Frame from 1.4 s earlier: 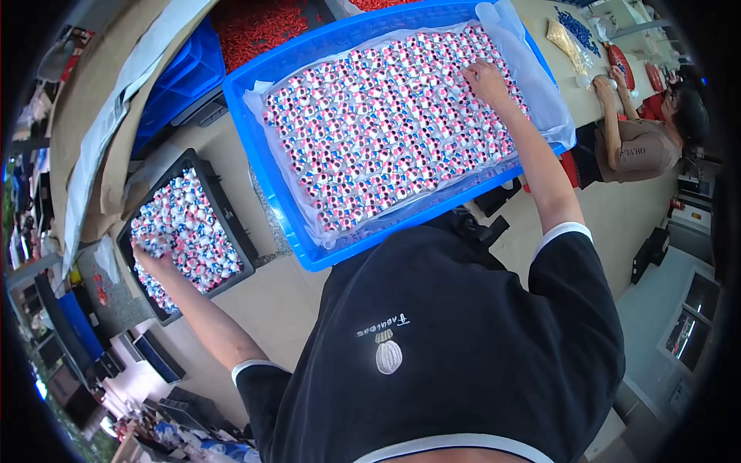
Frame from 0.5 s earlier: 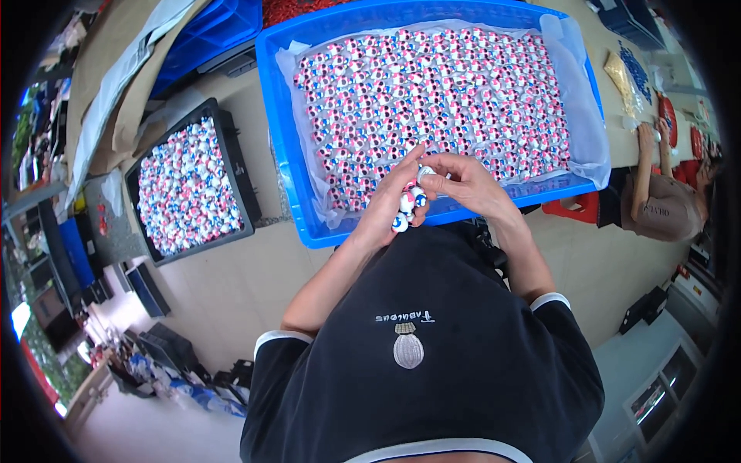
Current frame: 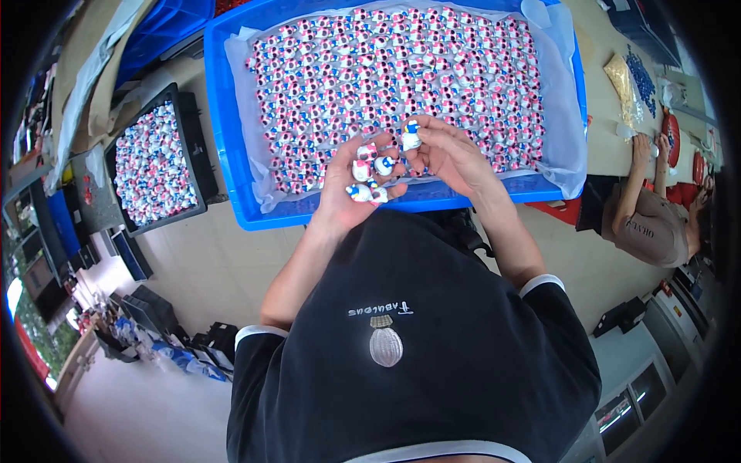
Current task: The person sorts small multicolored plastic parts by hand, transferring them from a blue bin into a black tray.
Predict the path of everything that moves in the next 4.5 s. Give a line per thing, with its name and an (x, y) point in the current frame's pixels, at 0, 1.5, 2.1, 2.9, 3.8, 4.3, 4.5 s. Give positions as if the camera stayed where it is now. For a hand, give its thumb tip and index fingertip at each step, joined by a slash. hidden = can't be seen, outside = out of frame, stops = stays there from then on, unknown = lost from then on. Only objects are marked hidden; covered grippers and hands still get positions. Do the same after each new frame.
handful of multicolored plastic parts: (369, 174) (392, 184) (394, 184) (297, 216) (289, 212) (319, 183) (348, 173)
small white, pink and blue plastic part: hidden (411, 157) (411, 151) (278, 151) (277, 150) (379, 130) (462, 125)
left hand: (359, 135)/(387, 135) (394, 142)/(411, 155) (398, 147)/(411, 150) (279, 185)/(299, 179) (272, 181)/(292, 169) (308, 150)/(328, 147) (342, 137)/(359, 136)
right hand: (425, 132)/(407, 123) (409, 171)/(405, 143) (417, 164)/(408, 140) (282, 158)/(273, 151) (280, 158)/(274, 148) (379, 138)/(376, 119) (461, 137)/(459, 117)

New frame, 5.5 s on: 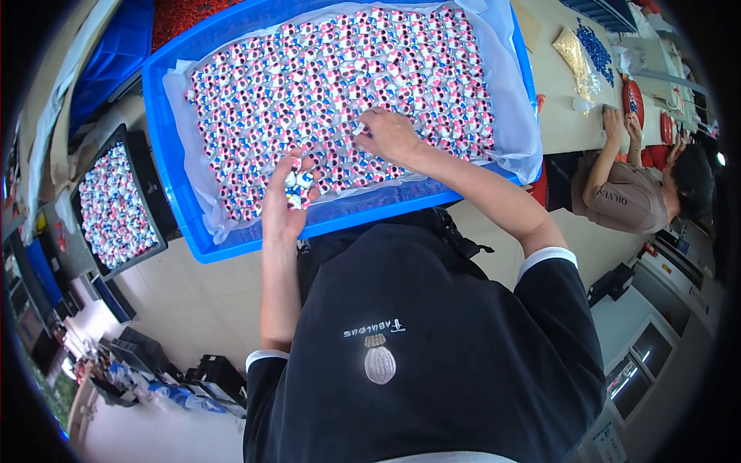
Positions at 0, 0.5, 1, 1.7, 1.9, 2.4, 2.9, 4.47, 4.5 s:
handful of multicolored plastic parts: (299, 185) (311, 187) (313, 186) (309, 184) (309, 180) (317, 192) (312, 184) (236, 217) (229, 220)
small white, pink and blue plastic part: hidden hidden hidden hidden hidden (320, 159) (343, 123) (281, 130) (278, 127)
left hand: (285, 157)/(298, 151) (302, 156)/(317, 151) (304, 154)/(320, 150) (296, 154)/(321, 145) (294, 152)/(321, 144) (299, 158)/(319, 152) (289, 155)/(322, 143) (213, 197)/(236, 174) (205, 201)/(227, 178)
right hand: (358, 139)/(368, 124) (362, 140)/(371, 122) (368, 140)/(369, 118) (364, 131)/(369, 122) (354, 130)/(343, 127) (323, 174)/(308, 151) (348, 119)/(337, 121) (276, 128)/(281, 134) (269, 130)/(275, 132)

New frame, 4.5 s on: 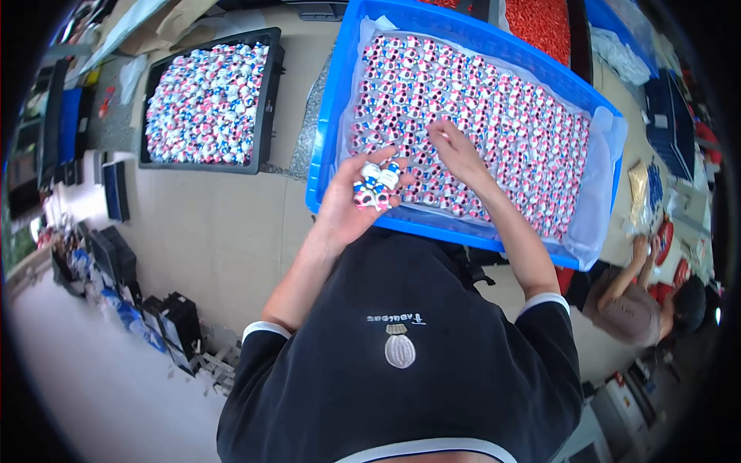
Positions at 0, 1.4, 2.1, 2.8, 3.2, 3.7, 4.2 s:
handful of multicolored plastic parts: (376, 185) (335, 172) (363, 168) (362, 172) (362, 175) (354, 171) (340, 172)
small white, pink and blue plastic part: (437, 132) (426, 149) (426, 148) (416, 144) (428, 136) (565, 142) (574, 153)
left hand: (365, 155)/(394, 148) (337, 141)/(361, 142) (364, 141)/(378, 140) (364, 147)/(377, 148) (363, 148)/(375, 150) (354, 147)/(367, 147) (341, 146)/(354, 147)
right hand: (431, 130)/(428, 134) (411, 147)/(416, 147) (412, 150)/(415, 149) (406, 149)/(407, 136) (419, 143)/(423, 128) (558, 138)/(562, 140) (569, 157)/(572, 159)

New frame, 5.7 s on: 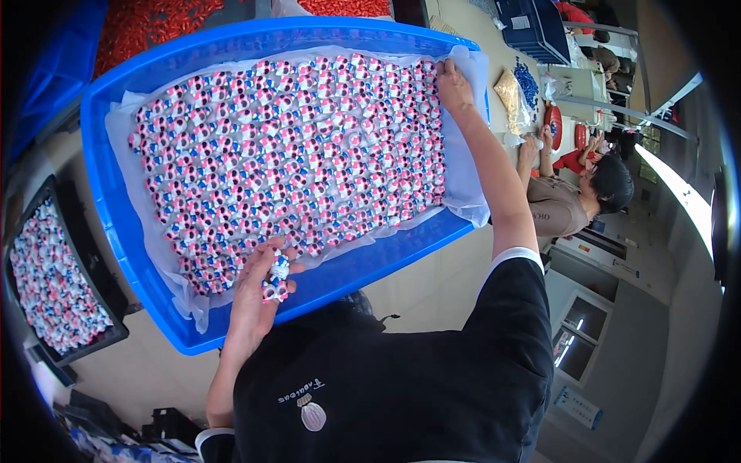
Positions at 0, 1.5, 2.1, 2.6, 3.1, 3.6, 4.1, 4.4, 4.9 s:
handful of multicolored plastic parts: (277, 278) hidden (306, 255) (292, 260) (280, 253) (257, 258) (265, 259) (275, 256) (274, 251)
small white, pink and blue plastic part: (440, 67) (437, 68) (439, 64) (435, 66) (370, 113) (309, 182) (434, 151) (437, 130) (437, 102)
right hand: (441, 75)/(441, 69) (436, 68)/(439, 60) (441, 73)/(440, 65) (436, 76)/(438, 66) (367, 121)/(369, 101) (309, 193)/(306, 170) (432, 157)/(438, 143) (439, 138)/(442, 124) (441, 104)/(445, 100)

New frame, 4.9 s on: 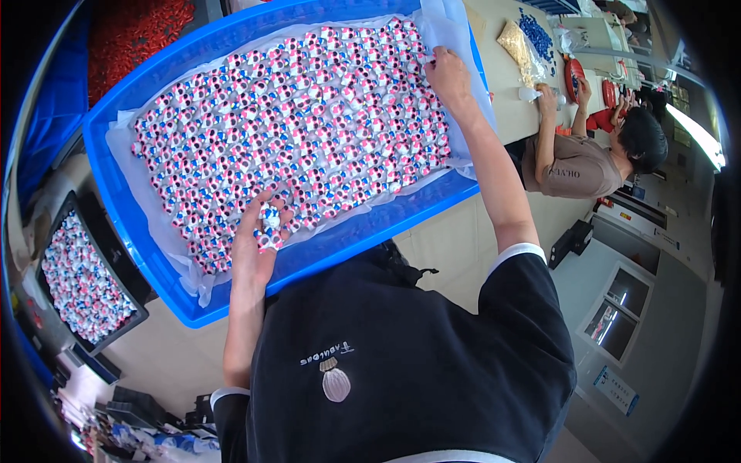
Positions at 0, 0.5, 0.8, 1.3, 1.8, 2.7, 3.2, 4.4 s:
handful of multicolored plastic parts: (269, 227) (268, 230) (272, 228) (278, 226) (269, 233) (230, 241) (241, 261) hidden
small white, pink and blue plastic part: (428, 59) (425, 26) (424, 26) hidden hidden hidden hidden hidden
small white, pink and blue plastic part: hidden hidden hidden hidden hidden hidden (245, 240) (234, 196)
left hand: (252, 201)/(267, 192) (248, 205)/(265, 196) (252, 204)/(269, 195) (256, 204)/(274, 193) (246, 210)/(267, 196) (210, 229)/(222, 211) (232, 242)/(242, 232) (216, 251)/(232, 229)
right hand: (432, 61)/(437, 56) (429, 32)/(428, 30) (431, 31)/(430, 29) (426, 23)/(426, 26) (421, 24)/(425, 23) (250, 170)/(227, 164) (256, 256)/(230, 239) (242, 206)/(227, 187)

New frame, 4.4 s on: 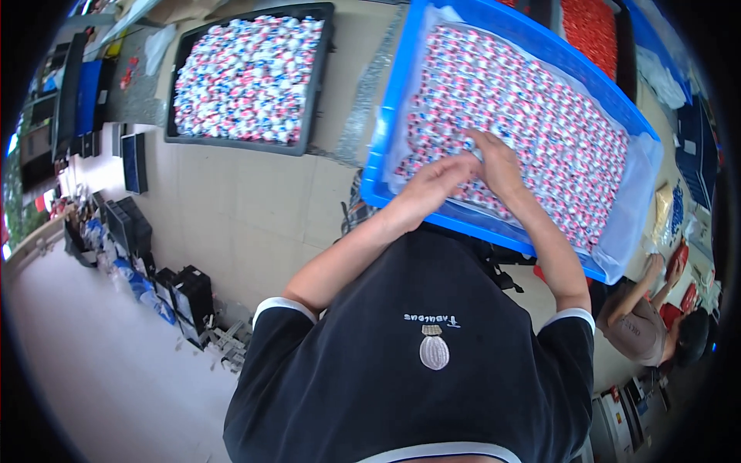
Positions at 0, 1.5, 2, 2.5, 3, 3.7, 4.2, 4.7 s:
small white, pink and blue plastic part: hidden (314, 56) (454, 96) hidden hidden hidden hidden hidden
small bunch of multicolored plastic parts: hidden (277, 60) (297, 103) (322, 115) (440, 96) hidden hidden hidden
small white, pink and blue plastic part: hidden hidden hidden hidden hidden (254, 105) (260, 95) (470, 97)
left hand: (466, 164)/(478, 162) (279, 66)/(272, 54) (283, 88)/(308, 84) (299, 91)/(331, 99) (300, 99)/(320, 98) (259, 113)/(255, 99) (253, 104)/(247, 91) (246, 77)/(230, 61)
right hand: (469, 156)/(469, 133) (308, 69)/(315, 50) (446, 101)/(451, 93) (357, 103)/(371, 89) (425, 99)/(439, 84) (311, 80)/(318, 67) (267, 81)/(270, 86) (453, 89)/(463, 89)

